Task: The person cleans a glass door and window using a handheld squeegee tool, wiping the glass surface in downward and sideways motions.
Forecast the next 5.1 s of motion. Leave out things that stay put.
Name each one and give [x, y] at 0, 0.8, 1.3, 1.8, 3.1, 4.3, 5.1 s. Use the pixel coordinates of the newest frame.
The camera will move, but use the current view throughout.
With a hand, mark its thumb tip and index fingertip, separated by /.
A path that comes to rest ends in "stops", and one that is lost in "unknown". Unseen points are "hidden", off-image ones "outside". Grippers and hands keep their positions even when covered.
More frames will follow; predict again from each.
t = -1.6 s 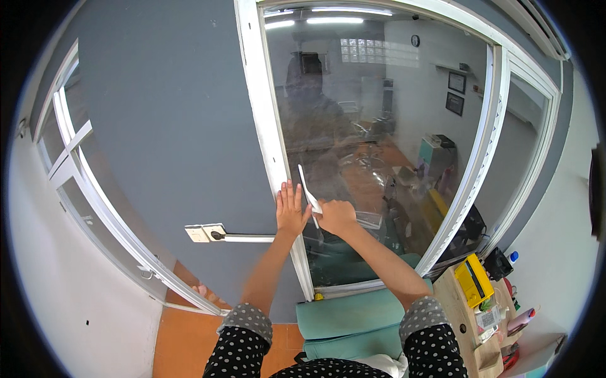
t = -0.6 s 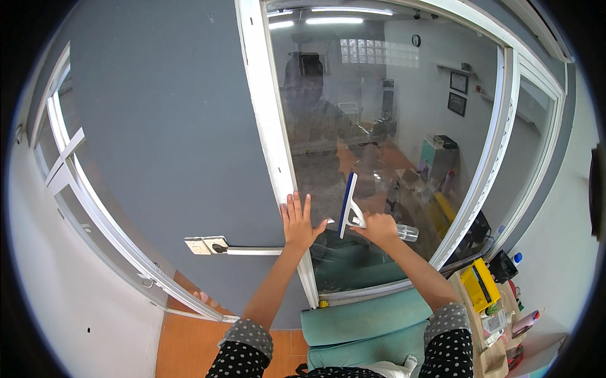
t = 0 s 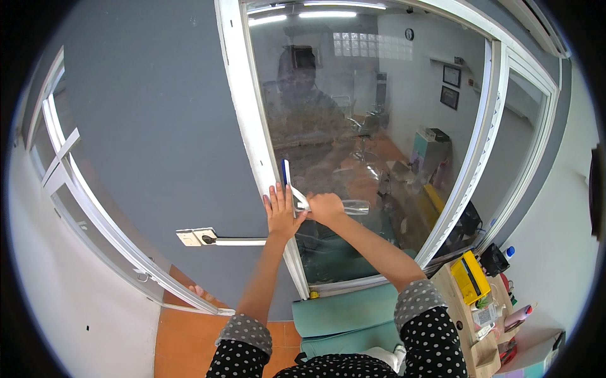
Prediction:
white squeegee with blue blade and clear spray bottle handle: [299, 198] [403, 185] [437, 186] [432, 203] [448, 214] [332, 222] [330, 210]
left hand: [306, 210]/[285, 186] [369, 216]/[351, 196] [407, 226]/[400, 207] [409, 244]/[402, 228] [389, 260]/[391, 256] [292, 250]/[292, 234] [286, 243]/[286, 218]
right hand: [305, 214]/[315, 201] [401, 201]/[414, 189] [433, 199]/[443, 192] [427, 210]/[435, 209] [456, 202]/[445, 215] [332, 218]/[324, 235] [319, 214]/[328, 217]

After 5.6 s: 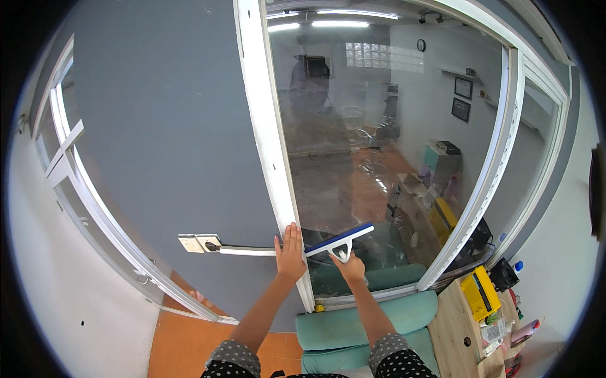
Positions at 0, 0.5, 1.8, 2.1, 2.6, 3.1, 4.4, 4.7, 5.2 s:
white squeegee with blue blade and clear spray bottle handle: [341, 249] [325, 256] [378, 235] [417, 238] [438, 236] [444, 255] [424, 271] [411, 293] [415, 302]
left hand: [298, 257]/[297, 228] [299, 259]/[295, 228] [355, 279]/[351, 267] [381, 280]/[378, 273] [394, 303]/[393, 298] [413, 301]/[413, 297] [394, 295]/[397, 290] [397, 304]/[399, 300] [397, 305]/[401, 308]
right hand: [331, 256]/[346, 258] [320, 268]/[333, 263] [377, 247]/[387, 243] [416, 249]/[425, 245] [434, 244]/[437, 246] [440, 259]/[442, 267] [419, 274]/[417, 277] [406, 297]/[405, 299] [416, 303]/[410, 311]

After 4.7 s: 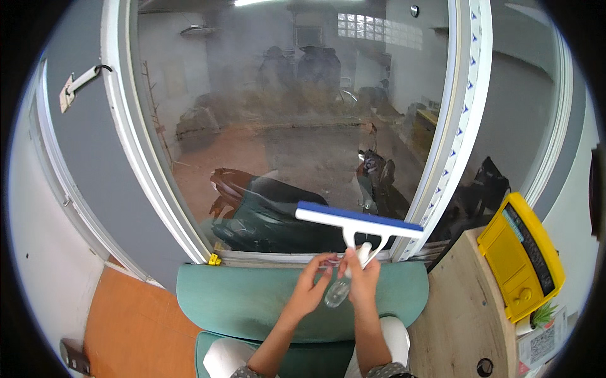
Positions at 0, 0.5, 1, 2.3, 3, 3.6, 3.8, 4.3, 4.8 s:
white squeegee with blue blade and clear spray bottle handle: [363, 242] [367, 258] [386, 278] [267, 263] [204, 262] [338, 264] [365, 252] [357, 202] [189, 153]
left hand: [329, 266]/[336, 258] [334, 272]/[348, 283] [356, 289]/[358, 300] [259, 271]/[277, 275] [208, 288]/[227, 274] [309, 277]/[340, 295] [338, 273]/[362, 289] [273, 232]/[278, 231] [157, 152]/[144, 127]
right hand: [350, 248]/[348, 256] [367, 259]/[352, 282] [393, 280]/[369, 293] [269, 264]/[258, 280] [205, 261]/[208, 286] [348, 264]/[326, 278] [358, 264]/[353, 262] [339, 221]/[345, 220] [202, 174]/[207, 159]

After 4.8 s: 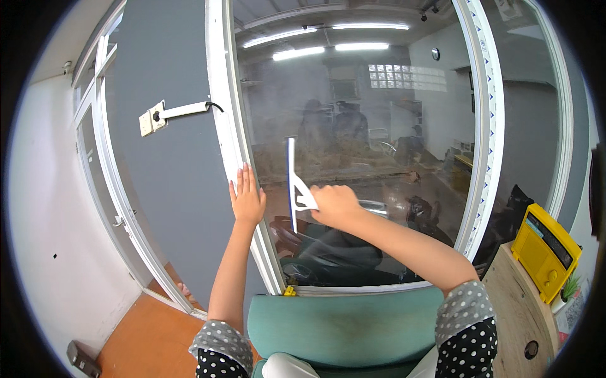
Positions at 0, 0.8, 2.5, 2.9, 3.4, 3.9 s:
white squeegee with blue blade and clear spray bottle handle: [303, 194] [273, 177] [337, 184] [418, 184] [428, 206] [438, 222]
right hand: [314, 210]/[317, 199] [289, 185]/[290, 183] [352, 196]/[354, 189] [421, 200]/[428, 196] [427, 219]/[433, 218] [436, 233]/[440, 232]

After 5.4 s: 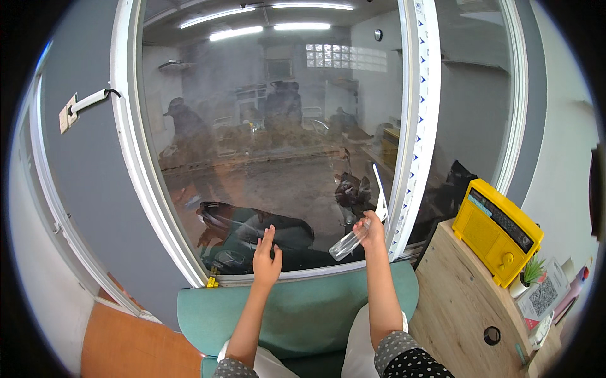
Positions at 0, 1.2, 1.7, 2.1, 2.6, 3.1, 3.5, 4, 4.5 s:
white squeegee with blue blade and clear spray bottle handle: [381, 208] [215, 225] [218, 232] [218, 248] [200, 240] [266, 232] [322, 227] [326, 231] [341, 230]
left hand: [277, 247]/[274, 228] [186, 266]/[188, 259] [193, 267]/[191, 257] [188, 267]/[177, 250] [193, 266]/[181, 252] [223, 262]/[214, 249] [270, 263]/[266, 252] [289, 270]/[288, 259] [286, 273]/[285, 264]
right hand: [366, 212]/[368, 216] [206, 229]/[208, 237] [213, 241]/[220, 238] [214, 262]/[228, 259] [200, 253]/[214, 247] [259, 246]/[280, 242] [312, 241]/[334, 238] [316, 243]/[334, 241] [330, 241]/[348, 239]

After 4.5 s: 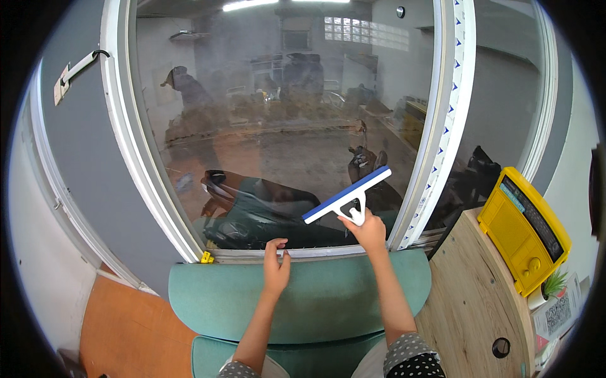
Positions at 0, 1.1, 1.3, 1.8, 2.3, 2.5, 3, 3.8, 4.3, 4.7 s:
white squeegee with blue blade and clear spray bottle handle: [352, 207] [375, 216] [374, 218] [374, 224] [370, 232] [370, 230] [314, 219] [208, 226] [216, 239] [211, 240]
left hand: [286, 253]/[285, 242] [276, 253]/[277, 245] [275, 253]/[276, 244] [282, 253]/[283, 245] [287, 260]/[287, 252] [284, 264]/[284, 255] [221, 255]/[217, 241] [188, 242]/[176, 219] [192, 243]/[177, 218] [192, 244]/[177, 218]
right hand: [339, 219]/[359, 218] [365, 225]/[375, 226] [364, 226]/[373, 229] [363, 228]/[368, 242] [361, 230]/[367, 249] [362, 229]/[366, 247] [308, 233]/[316, 237] [209, 240]/[222, 234] [218, 254]/[229, 246] [215, 254]/[226, 247]

